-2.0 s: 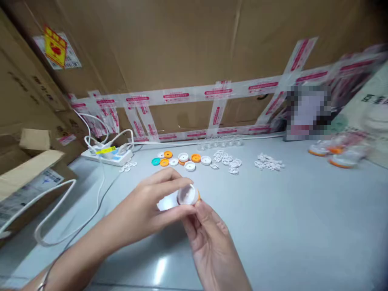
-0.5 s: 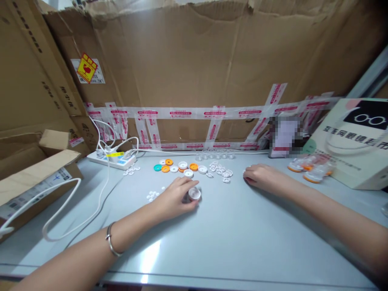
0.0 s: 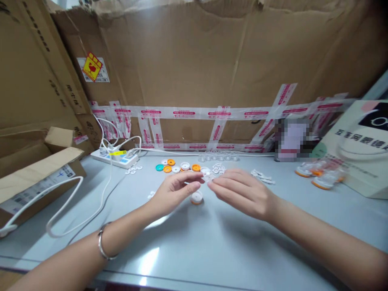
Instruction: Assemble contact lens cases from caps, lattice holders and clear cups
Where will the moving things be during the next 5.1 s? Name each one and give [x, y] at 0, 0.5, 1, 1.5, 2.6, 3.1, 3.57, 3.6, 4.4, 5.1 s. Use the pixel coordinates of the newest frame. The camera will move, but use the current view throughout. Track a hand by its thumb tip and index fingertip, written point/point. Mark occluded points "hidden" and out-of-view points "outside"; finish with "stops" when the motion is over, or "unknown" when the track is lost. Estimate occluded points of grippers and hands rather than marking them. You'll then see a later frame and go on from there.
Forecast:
white lens holder stem: hidden [188, 174] [185, 172] [190, 176] [200, 170] [199, 144] [197, 153] stops
white lattice basket: hidden hidden hidden [204, 180] [205, 167] [207, 143] [203, 152] [204, 152] [197, 150] [200, 152]
left hand: [200, 184]/[205, 177] [190, 177]/[193, 175] [185, 173]/[189, 172] [193, 181]/[194, 186] [203, 179]/[207, 178] [199, 149]/[212, 137] [205, 155]/[206, 157] [204, 155]/[205, 157] [194, 154]/[195, 157] [199, 150]/[197, 152]
right hand: [222, 190]/[214, 193] [215, 175]/[204, 174] [213, 178]/[211, 181] [204, 184]/[209, 185] [207, 172]/[201, 167] [207, 152]/[202, 139] [199, 163]/[210, 155] [198, 163]/[209, 155] [193, 156]/[197, 155] [201, 156]/[199, 155]

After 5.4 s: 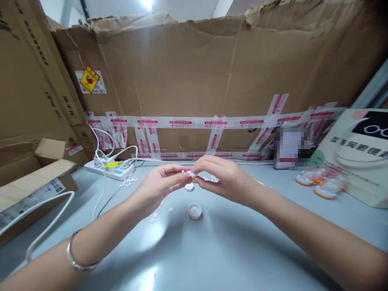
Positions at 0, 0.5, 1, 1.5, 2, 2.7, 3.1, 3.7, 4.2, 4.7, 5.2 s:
white lens holder stem: [190, 174] [186, 186] [189, 188] [189, 190] [189, 189] [192, 195] [188, 193] [192, 197] [193, 200] [192, 196] [192, 196]
white lattice basket: [192, 174] [189, 186] [192, 188] [192, 190] [192, 189] [194, 196] hidden hidden hidden hidden hidden
white lattice basket: hidden hidden hidden [214, 178] [209, 164] [194, 193] [190, 191] [196, 195] [196, 199] [194, 195] [193, 196]
left hand: [192, 175]/[194, 172] [189, 190]/[187, 182] [189, 191]/[189, 183] [190, 193]/[191, 185] [189, 193]/[190, 186] [194, 200]/[195, 191] [193, 197]/[193, 188] [194, 200]/[195, 193] [195, 205]/[196, 197] [194, 202]/[192, 192] [194, 196]/[187, 195]
right hand: [197, 178]/[192, 181] [213, 179]/[211, 177] [218, 182]/[212, 185] [216, 182]/[213, 180] [208, 162]/[211, 163] [208, 203]/[194, 202] [203, 202]/[188, 200] [196, 199]/[191, 196] [195, 202]/[186, 198] [197, 198]/[185, 192] [196, 200]/[186, 194]

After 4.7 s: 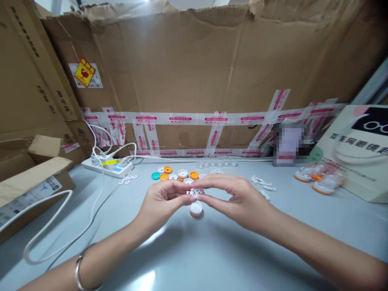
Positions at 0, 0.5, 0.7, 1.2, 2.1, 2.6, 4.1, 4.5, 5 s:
white lens holder stem: [194, 193] [194, 193] [194, 190] [194, 190] [196, 189] [195, 191] [196, 203] stops
white lattice basket: [196, 192] [196, 193] [196, 190] [196, 191] [197, 188] [197, 190] [197, 202] stops
clear plastic cup: [201, 165] [201, 165] [201, 165] [201, 165] [201, 165] [201, 165] [201, 165] [201, 165] [200, 174]
left hand: [196, 199]/[193, 189] [196, 193]/[189, 193] [194, 190]/[189, 192] [193, 192]/[189, 192] [191, 188]/[191, 189] [195, 195]/[192, 194] [202, 214]/[198, 203] stops
right hand: [200, 195]/[187, 190] [198, 197]/[188, 191] [199, 193]/[191, 185] [199, 196]/[190, 188] [201, 193]/[192, 191] [197, 193]/[193, 195] [198, 202]/[195, 204] [198, 203]/[197, 206] [199, 164]/[199, 157]

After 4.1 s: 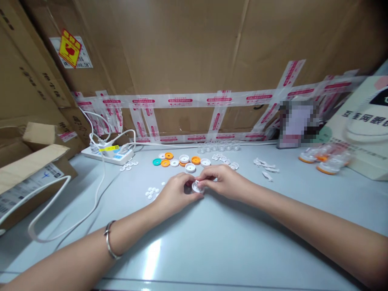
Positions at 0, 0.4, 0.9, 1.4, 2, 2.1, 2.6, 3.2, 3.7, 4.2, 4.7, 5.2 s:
orange and white cap: [198, 188] [199, 189] [198, 189] [198, 188] [197, 188] [197, 188] [197, 175] [190, 171] [193, 173] [191, 169] [188, 169] [187, 169]
white lens holder stem: [197, 185] [198, 186] [199, 185] [199, 184] [198, 184] [199, 183] [199, 167] [194, 163] [196, 161] [194, 159] stops
white lattice basket: [198, 184] [199, 185] [199, 183] [200, 183] [199, 182] [199, 181] [200, 165] [195, 160] [197, 158] [195, 156] stops
clear plastic cup: [201, 150] [201, 150] [201, 158] [201, 168] [199, 180] [200, 179] [200, 164] [195, 158] [196, 158] [195, 154] [192, 154] [193, 157]
left hand: [203, 195]/[199, 186] [203, 195]/[201, 186] [201, 194]/[200, 186] [201, 195]/[200, 183] [202, 195]/[199, 183] [202, 197]/[198, 184] [202, 178]/[197, 170] [195, 173]/[195, 165] [193, 170]/[198, 168] [191, 168]/[192, 164] [191, 168]/[191, 164] [192, 170]/[184, 163]
right hand: [199, 184]/[197, 186] [200, 186]/[198, 188] [200, 149]/[200, 141] [202, 170]/[198, 160] [200, 187]/[193, 179] [200, 187]/[194, 179] [201, 164]/[197, 157] [196, 162]/[197, 155] [198, 152]/[195, 143] [197, 155]/[195, 147] [194, 159]/[196, 141] [190, 170]/[189, 152]

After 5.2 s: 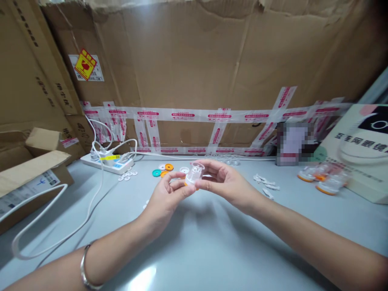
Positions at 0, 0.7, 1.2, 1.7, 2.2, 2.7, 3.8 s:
orange and white cap: [190, 184] [192, 186] [226, 172] hidden hidden hidden hidden
white lens holder stem: [194, 175] [195, 178] [232, 167] hidden hidden hidden hidden
white lattice basket: [196, 171] [197, 175] [234, 165] hidden hidden hidden hidden
clear plastic cup: [196, 171] [196, 176] [234, 164] hidden hidden hidden hidden
left hand: [194, 185]/[186, 176] [198, 193]/[182, 179] [196, 191]/[187, 176] [167, 159]/[165, 157] [153, 175]/[155, 170] [137, 171]/[140, 168] [184, 178]/[186, 178]
right hand: [193, 184]/[192, 166] [194, 187]/[199, 167] [228, 174]/[233, 160] [299, 175]/[300, 171] [297, 172]/[310, 158] [288, 172]/[309, 160] [292, 172]/[319, 160]

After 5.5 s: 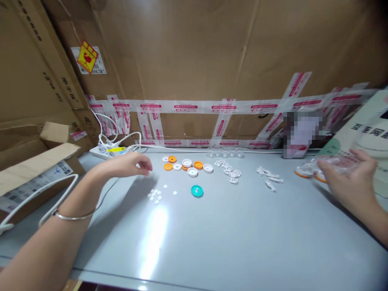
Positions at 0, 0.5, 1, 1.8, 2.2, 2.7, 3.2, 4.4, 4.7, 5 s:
left hand: [151, 175]/[153, 175] [136, 181]/[138, 183] [140, 176]/[142, 178] [189, 188]/[191, 189] [189, 184]/[191, 186] [194, 187]/[196, 191] stops

